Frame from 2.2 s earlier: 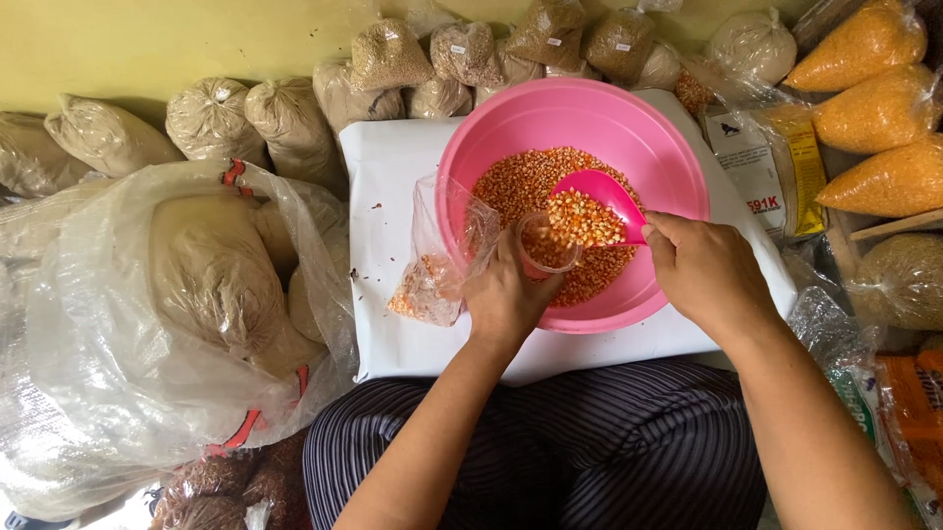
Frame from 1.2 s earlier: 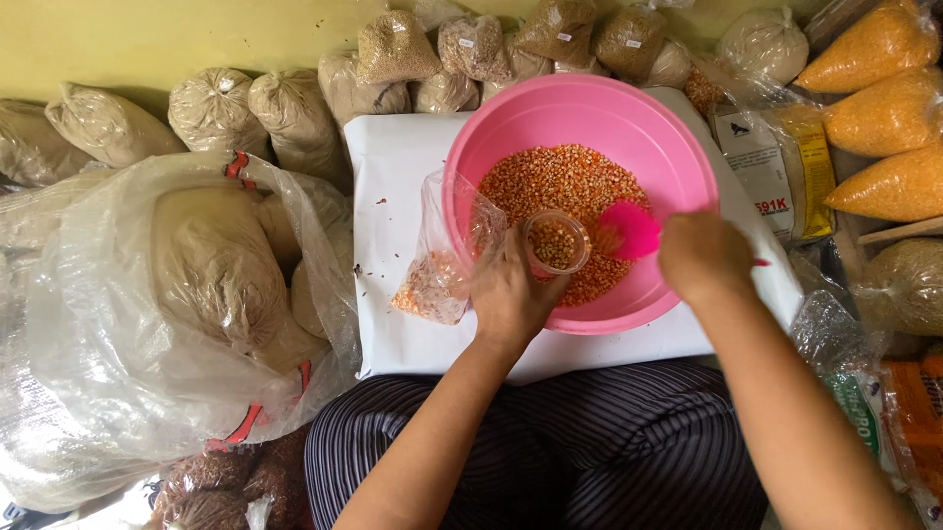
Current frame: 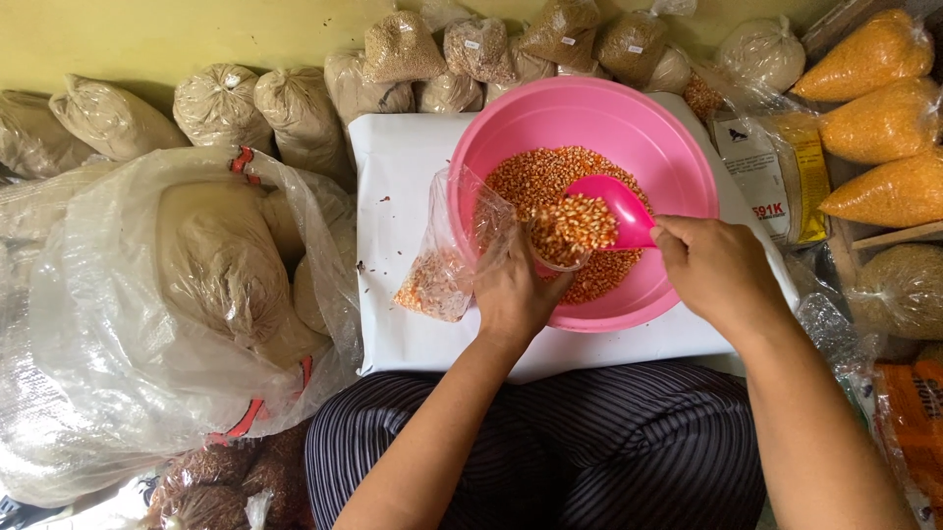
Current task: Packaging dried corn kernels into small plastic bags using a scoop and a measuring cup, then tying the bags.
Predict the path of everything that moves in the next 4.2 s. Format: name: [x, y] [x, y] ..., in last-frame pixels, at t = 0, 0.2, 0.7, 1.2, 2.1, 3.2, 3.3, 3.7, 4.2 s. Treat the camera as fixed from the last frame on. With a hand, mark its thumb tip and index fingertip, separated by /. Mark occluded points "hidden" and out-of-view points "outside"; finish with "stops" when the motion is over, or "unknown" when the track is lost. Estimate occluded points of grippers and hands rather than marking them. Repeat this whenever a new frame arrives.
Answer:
pink plastic scoop: [619, 218] [624, 211] [612, 240] [631, 208] [577, 234] [595, 204] [614, 204] [620, 336] [620, 336]
small clear measuring cup: [557, 243] [557, 242] [560, 242] [558, 241] [551, 246] [559, 241] [560, 241] [586, 248] [614, 219]
left hand: [574, 264]/[518, 218] [574, 264]/[520, 219] [576, 267]/[530, 223] [571, 262]/[520, 214] [576, 266]/[525, 225] [579, 272]/[527, 225] [579, 274]/[526, 223] [582, 283]/[549, 226] [505, 237]/[503, 215]
right hand: [668, 241]/[660, 227] [673, 233]/[671, 219] [648, 248]/[646, 260] [674, 223]/[671, 217] [619, 268]/[606, 225] [625, 238]/[625, 201] [642, 236]/[645, 198] [551, 300]/[599, 212] [572, 264]/[620, 166]

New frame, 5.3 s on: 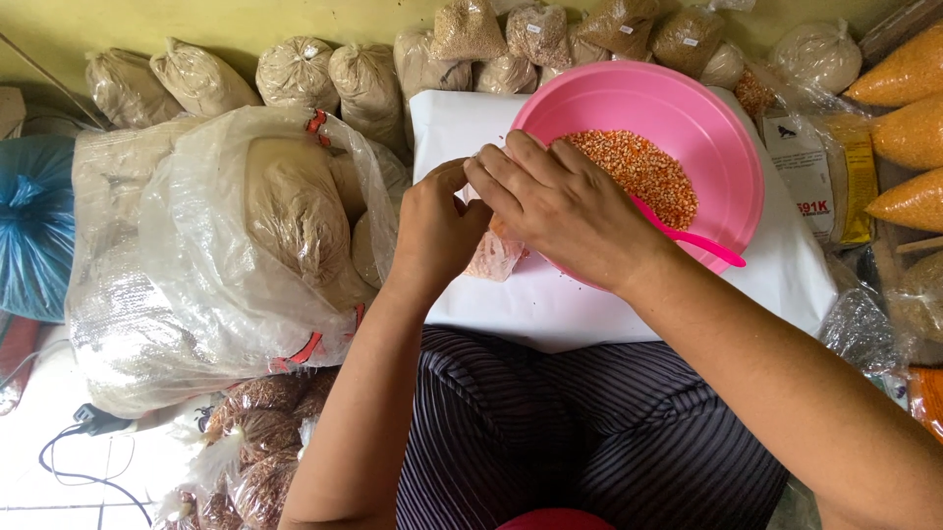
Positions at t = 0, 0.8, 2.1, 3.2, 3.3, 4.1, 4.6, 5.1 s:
small clear measuring cup: [508, 216] [601, 231] hidden [588, 243] stops
small clear plastic bag with corn kernels: [494, 250] [505, 231] [469, 342] [458, 382] [458, 378] [460, 301] [473, 331] [492, 340]
left hand: [469, 206]/[482, 176] [470, 192]/[493, 175] [501, 367]/[545, 298] [516, 358]/[506, 354] [482, 353]/[485, 330] [478, 300]/[491, 312] [473, 338]/[519, 341] [500, 357]/[524, 363]
right hand: [505, 201]/[482, 164] [591, 253]/[618, 181] [439, 236]/[452, 260] [503, 329]/[515, 339] [495, 328]/[498, 335] [501, 377]/[509, 388] [509, 394]/[504, 414] [506, 432]/[522, 446]

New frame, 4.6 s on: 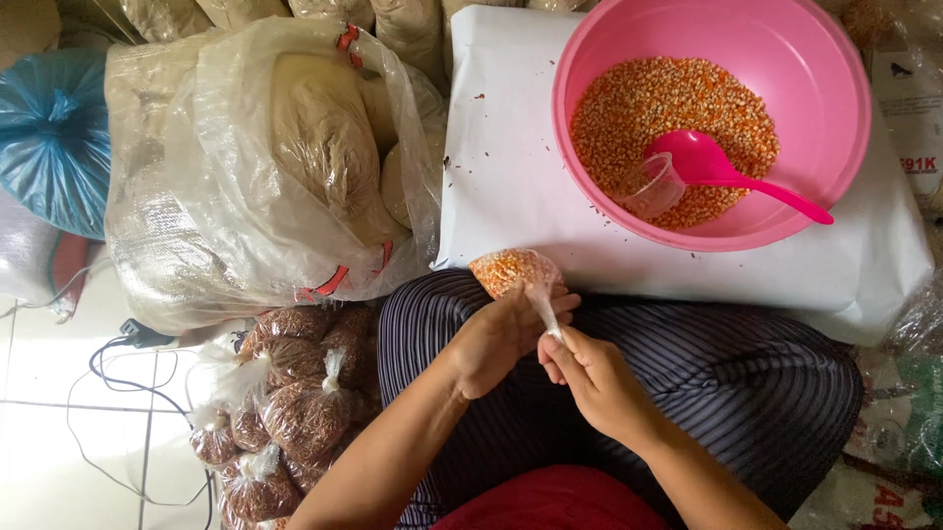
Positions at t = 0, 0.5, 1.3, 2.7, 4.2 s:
small clear plastic bag with corn kernels: [517, 277] [537, 288] [602, 409] [521, 226] [539, 230]
left hand: [517, 284]/[567, 292] [543, 307]/[569, 316] [553, 423]/[560, 388] [535, 251]/[532, 265] [543, 265]/[534, 270]
right hand: [551, 347]/[544, 367] [544, 385]/[561, 401] [569, 288]/[569, 293] [533, 251]/[537, 262] [533, 252]/[538, 277]

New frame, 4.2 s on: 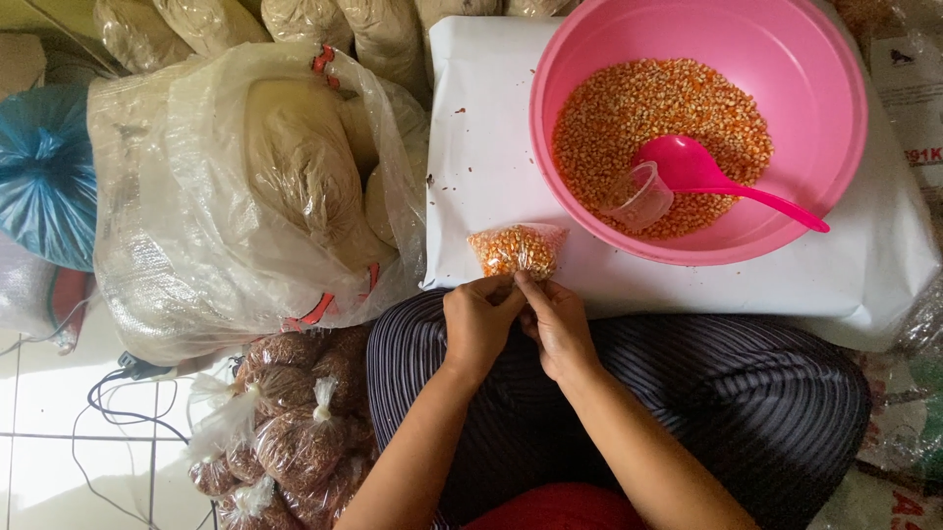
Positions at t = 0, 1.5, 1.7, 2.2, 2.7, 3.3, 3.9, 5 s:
pink plastic scoop: [704, 174] [704, 174] [704, 174] [704, 174] [721, 140] [677, 165] [705, 121] [772, 113]
small clear measuring cup: [638, 197] [638, 197] [646, 183] [654, 155] [622, 126] [624, 132] [630, 144] [633, 143]
small clear plastic bag with corn kernels: [516, 252] [519, 156] [505, 156] stops
left hand: [524, 286]/[516, 290] [502, 139]/[501, 120] [483, 127]/[472, 90] [664, 198]/[653, 117] [648, 152]/[593, 79] [643, 155]/[603, 92] [650, 170]/[616, 101] [654, 170]/[617, 103]
right hand: [513, 273]/[521, 298] [685, 192]/[647, 153] [663, 186]/[654, 178] [692, 184]/[672, 171] [756, 170]/[751, 184] [710, 184]/[694, 193] [763, 159]/[738, 139] [813, 131]/[820, 123]

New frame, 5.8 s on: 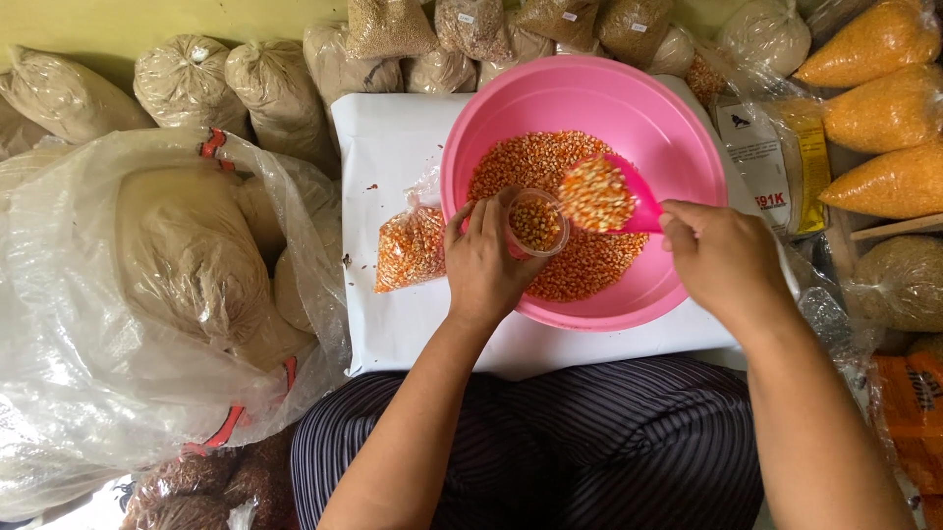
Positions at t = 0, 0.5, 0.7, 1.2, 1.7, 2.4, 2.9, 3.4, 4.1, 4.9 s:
pink plastic scoop: [622, 200] [591, 206] [623, 181] [581, 241] [594, 204] [596, 217] [602, 191] [592, 202] [581, 228] [575, 219]
left hand: [550, 247]/[510, 189] [553, 250]/[516, 191] [547, 252]/[514, 190] [553, 253]/[514, 191] [552, 253]/[505, 191] [554, 254]/[513, 194] [557, 256]/[518, 198] [558, 258]/[517, 197] [555, 271]/[528, 194] [593, 265]/[571, 188]
right hand: [671, 227]/[670, 203] [647, 232]/[625, 213] [672, 205]/[664, 192] [612, 269]/[602, 259] [650, 229]/[652, 208] [627, 262]/[626, 220] [628, 235]/[631, 194] [620, 248]/[620, 204] [603, 252]/[607, 228] [844, 521]/[847, 500]

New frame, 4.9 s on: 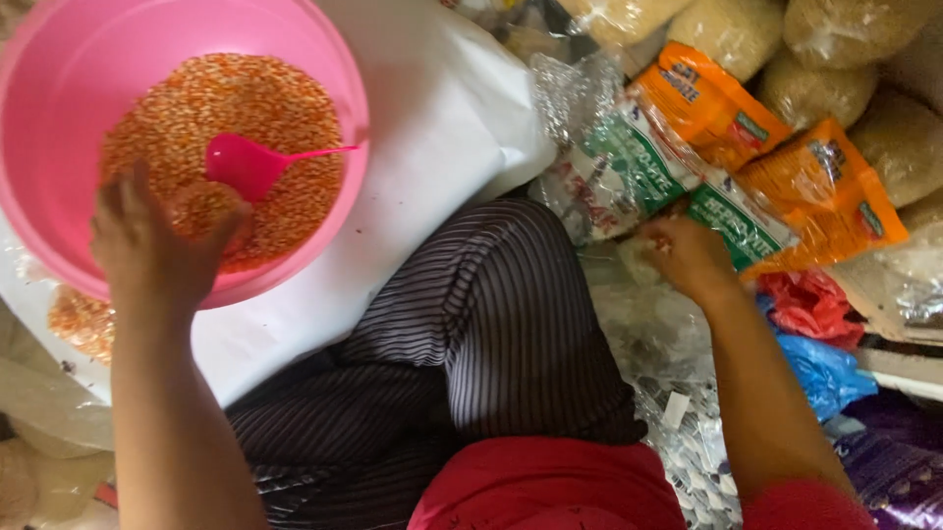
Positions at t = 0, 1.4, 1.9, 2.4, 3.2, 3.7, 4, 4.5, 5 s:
small clear measuring cup: [203, 215] [193, 231] [193, 231] [193, 231] [193, 231] [163, 225] [70, 117] [9, 124] [38, 136]
small clear plastic bag: [642, 259] [359, 415] [234, 442] [221, 451] [124, 519] outside outside outside outside
left hand: [247, 214]/[139, 161] [329, 516]/[319, 390] [209, 485]/[157, 424] [203, 503]/[150, 463] outside/[81, 529] outside outside [15, 262]/outside outside
right hand: [646, 256]/[646, 236] [371, 352]/[383, 374] [282, 487]/[288, 421] outside [146, 322]/[121, 266] [110, 294]/[121, 215] outside outside [61, 230]/outside

